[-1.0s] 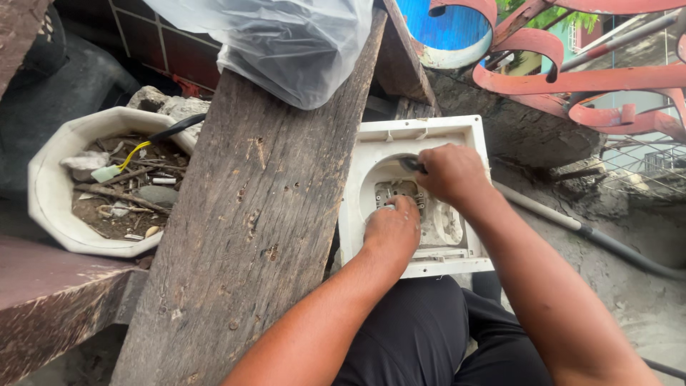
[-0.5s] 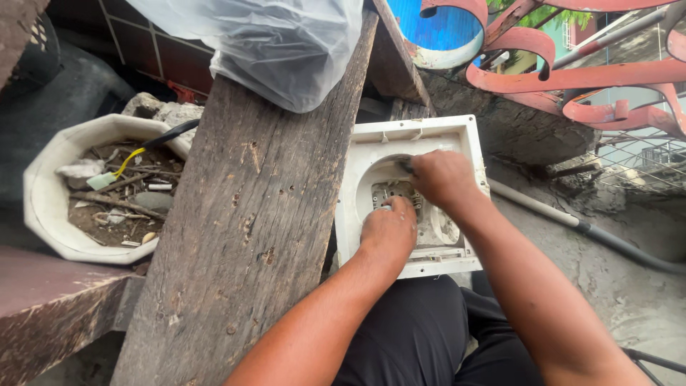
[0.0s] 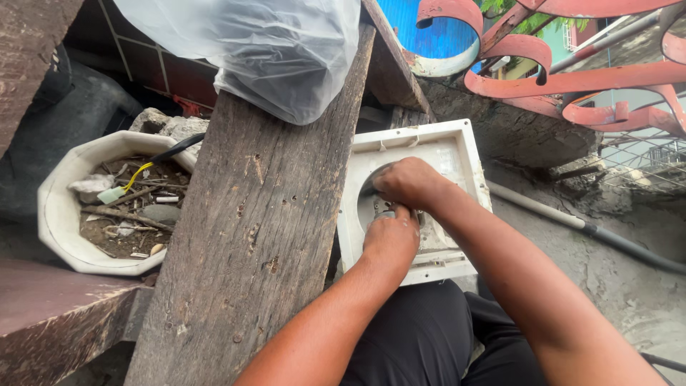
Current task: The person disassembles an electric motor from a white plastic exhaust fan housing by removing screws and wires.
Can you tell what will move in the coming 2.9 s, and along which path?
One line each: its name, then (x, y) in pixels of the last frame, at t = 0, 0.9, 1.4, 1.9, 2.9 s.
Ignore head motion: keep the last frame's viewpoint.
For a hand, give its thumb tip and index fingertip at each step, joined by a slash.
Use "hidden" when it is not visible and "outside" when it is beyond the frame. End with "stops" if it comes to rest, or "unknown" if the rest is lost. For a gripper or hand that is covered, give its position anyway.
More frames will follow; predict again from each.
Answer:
small dark hand tool: (371, 187) (384, 179) (391, 175) (403, 171) (394, 188)
left hand: (400, 241)/(404, 215) (398, 235)/(401, 212) (398, 235)/(399, 204) (397, 234)/(398, 212) (389, 222)/(387, 201)
right hand: (383, 194)/(387, 191) (397, 183)/(400, 184) (399, 185)/(394, 177) (404, 174)/(405, 168) (395, 191)/(399, 183)

